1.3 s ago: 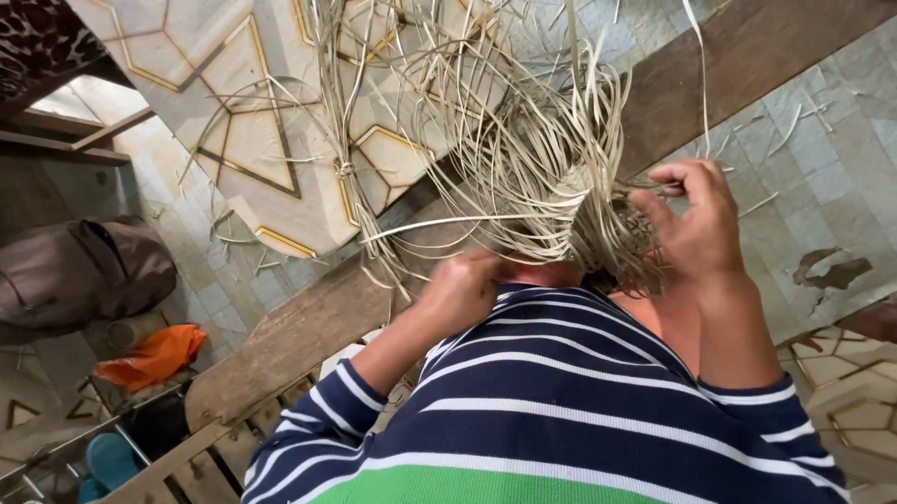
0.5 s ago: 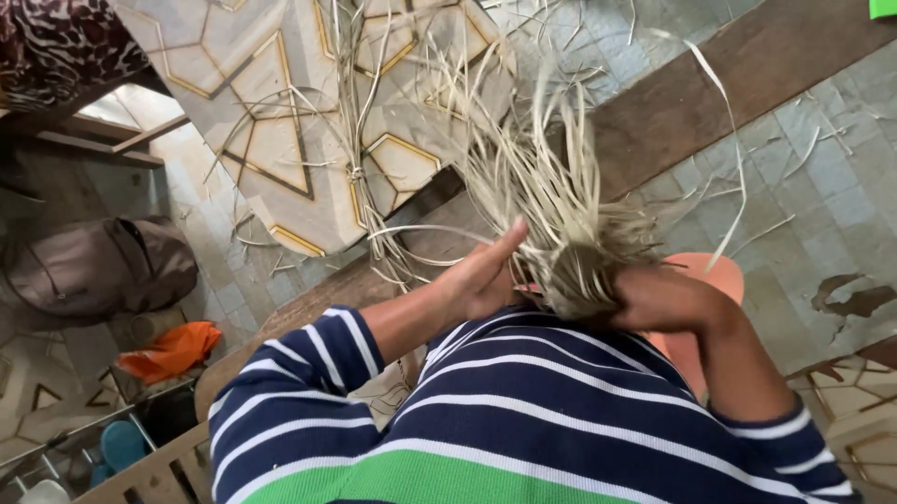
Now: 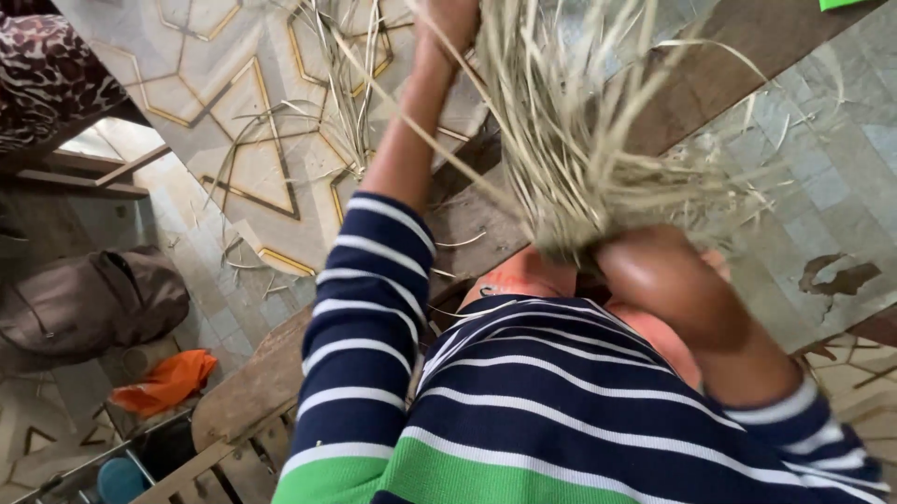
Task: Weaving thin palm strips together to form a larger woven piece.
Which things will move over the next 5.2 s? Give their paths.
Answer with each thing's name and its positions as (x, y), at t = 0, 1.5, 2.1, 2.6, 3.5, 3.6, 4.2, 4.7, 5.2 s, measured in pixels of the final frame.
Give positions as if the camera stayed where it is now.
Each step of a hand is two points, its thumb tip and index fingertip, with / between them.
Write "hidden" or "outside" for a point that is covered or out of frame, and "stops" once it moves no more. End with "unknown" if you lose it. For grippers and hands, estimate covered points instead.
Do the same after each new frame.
partly woven palm strip piece: (568, 203) (548, 205) (540, 206) (527, 204) (556, 197) (559, 199) (585, 188) (589, 203) (592, 166)
left hand: (477, 28)/(454, 27) (527, 53)/(508, 79) (381, 107)/(378, 110) (459, 150)/(454, 148) (536, 212)/(535, 201) (547, 202)/(530, 194) (572, 194)/(545, 209) (590, 209)/(542, 223) (581, 172)/(557, 186)
right hand: (611, 274)/(611, 272) (564, 248)/(578, 258) (572, 234)/(582, 250) (568, 245)/(567, 248) (584, 236)/(579, 236) (588, 240)/(580, 241) (590, 249)/(607, 216) (552, 256)/(584, 253) (583, 216)/(603, 201)

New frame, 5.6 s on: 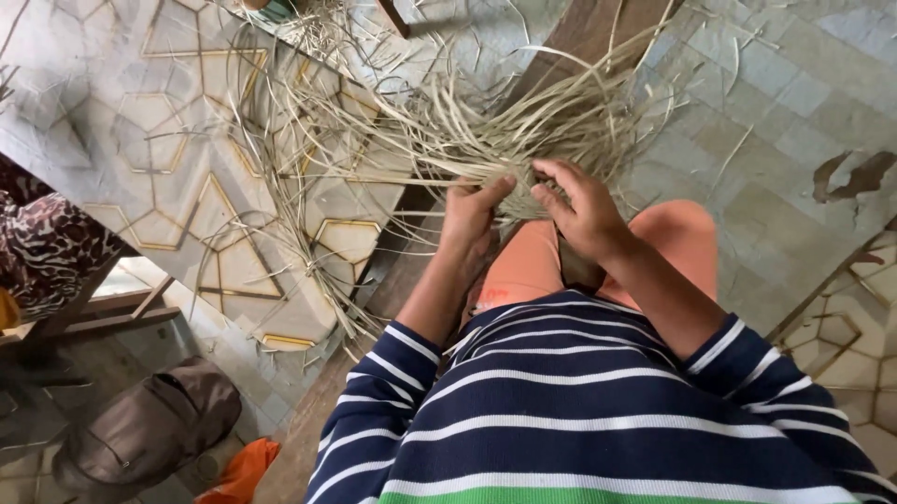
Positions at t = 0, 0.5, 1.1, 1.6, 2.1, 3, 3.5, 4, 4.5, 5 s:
partly woven palm strip piece: (519, 171) (524, 176) (514, 169) (519, 164) (547, 172) (522, 173) (517, 165) (517, 173) (513, 174) (523, 177)
left hand: (522, 177)/(508, 178) (532, 183)/(515, 169) (542, 187)/(531, 179) (545, 191)/(533, 209) (555, 189)/(543, 194) (512, 171)/(506, 172) (536, 193)/(522, 202) (520, 199)/(497, 180) (494, 189)/(504, 174) (521, 179)/(523, 167)
right hand: (535, 190)/(534, 164) (543, 189)/(539, 172) (526, 180)/(527, 177) (523, 176)/(531, 180) (412, 263)/(419, 264) (542, 193)/(541, 183) (484, 209)/(490, 203) (524, 180)/(521, 181) (515, 183)/(522, 174) (526, 183)/(528, 175)

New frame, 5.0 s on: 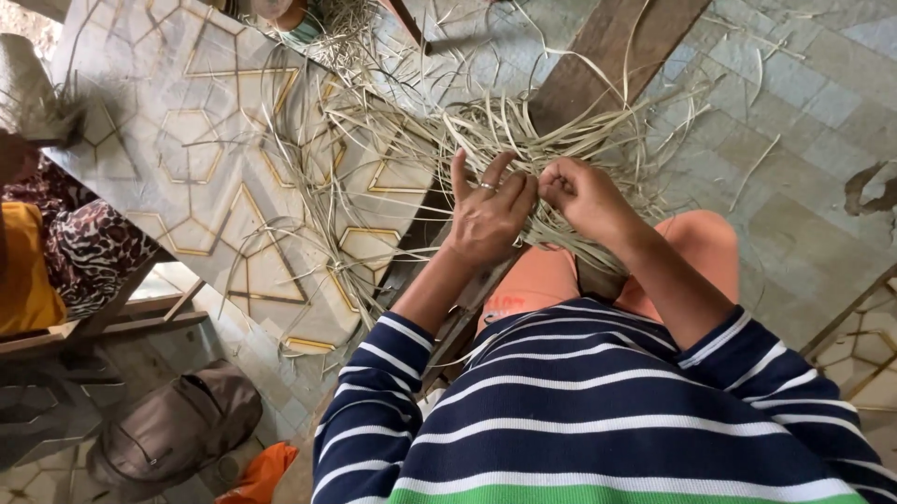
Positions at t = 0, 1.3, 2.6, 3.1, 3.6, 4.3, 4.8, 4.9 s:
partly woven palm strip piece: (535, 189) (529, 205) (514, 215) (517, 218) (501, 203) (511, 217) stops
left hand: (532, 190)/(534, 179) (486, 173)/(504, 167) (469, 221)/(472, 213) (440, 212)/(443, 208) (427, 240)/(423, 237) (264, 173)/(268, 145) (425, 212)/(435, 199) (353, 187)/(367, 175)
right hand: (539, 195)/(541, 187) (545, 206)/(550, 205) (529, 221)/(533, 216) (527, 223)/(539, 222) (462, 239)/(461, 226) (539, 252)/(547, 267) (524, 255)/(537, 267) (530, 260)/(546, 275)

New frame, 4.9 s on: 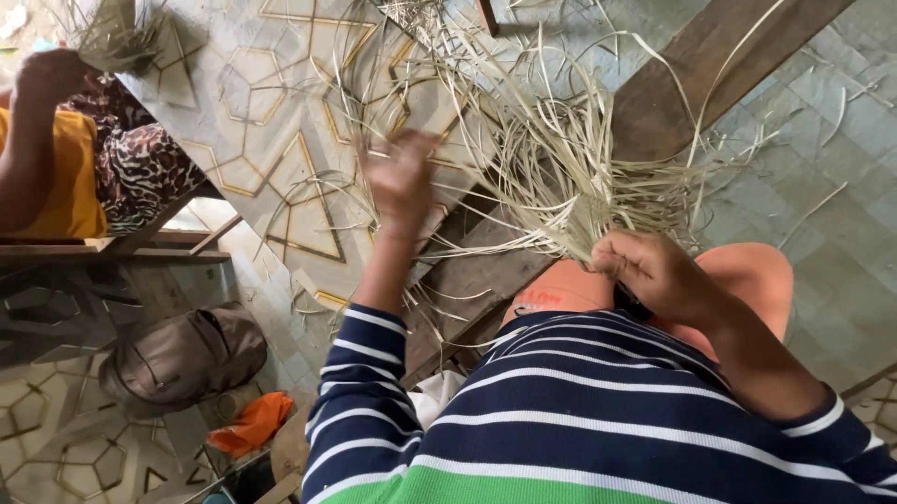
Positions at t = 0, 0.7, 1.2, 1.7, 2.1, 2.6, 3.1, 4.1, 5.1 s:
partly woven palm strip piece: (580, 210) (586, 205) (598, 207) (605, 208) (603, 209) (582, 211) (578, 214) (591, 231) (607, 209)
left hand: (421, 152)/(437, 142) (529, 261)/(549, 235) (368, 151)/(379, 150) (571, 184)/(559, 164) (609, 236)/(597, 217) (552, 229)/(538, 231) (551, 226)/(536, 228) (570, 239)/(563, 249) (602, 216)/(602, 225)
right hand: (591, 258)/(603, 276) (564, 258)/(592, 267) (573, 269)/(579, 269) (605, 239)/(625, 221) (583, 253)/(608, 249) (586, 249)/(605, 253) (584, 252)/(602, 258) (608, 240)/(607, 242) (609, 206)/(625, 205)

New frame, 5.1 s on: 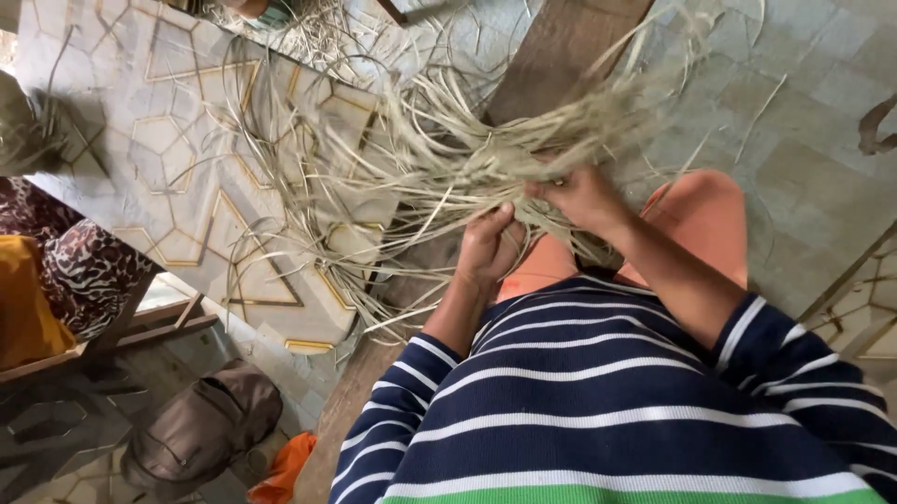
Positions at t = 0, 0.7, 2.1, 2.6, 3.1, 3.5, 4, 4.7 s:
left hand: (514, 198)/(516, 207) (517, 208)/(525, 202) (503, 197)/(510, 200) (499, 191)/(504, 197) (496, 187)/(500, 197) (510, 189)/(512, 193) (504, 209)/(498, 205) (498, 214)/(492, 212)
right hand: (519, 185)/(538, 178) (562, 169)/(571, 149) (524, 179)/(550, 191) (526, 140)/(524, 135) (541, 175)/(562, 182) (514, 188)/(543, 194) (518, 189)/(554, 210) (520, 190)/(558, 209)

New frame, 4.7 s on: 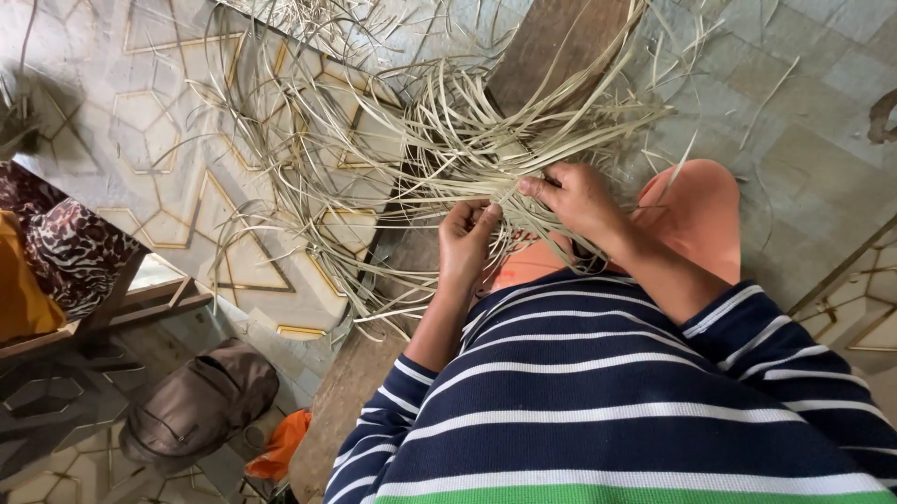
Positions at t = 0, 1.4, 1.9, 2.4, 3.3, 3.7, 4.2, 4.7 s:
partly woven palm strip piece: (510, 189) (511, 196) (508, 200) (513, 199) (505, 218) stops
left hand: (497, 206)/(490, 203) (500, 216)/(496, 212) (497, 220)/(491, 217) (496, 217)/(493, 226) (493, 225)/(485, 224) (484, 233)/(477, 220) (480, 239)/(476, 226) (484, 231)/(483, 228)
right hand: (521, 181)/(559, 201) (511, 193)/(550, 208) (528, 184)/(552, 207) (521, 200)/(539, 205) (517, 200)/(506, 205) (517, 202)/(497, 205) (526, 217)/(497, 205) (498, 218)/(474, 196)

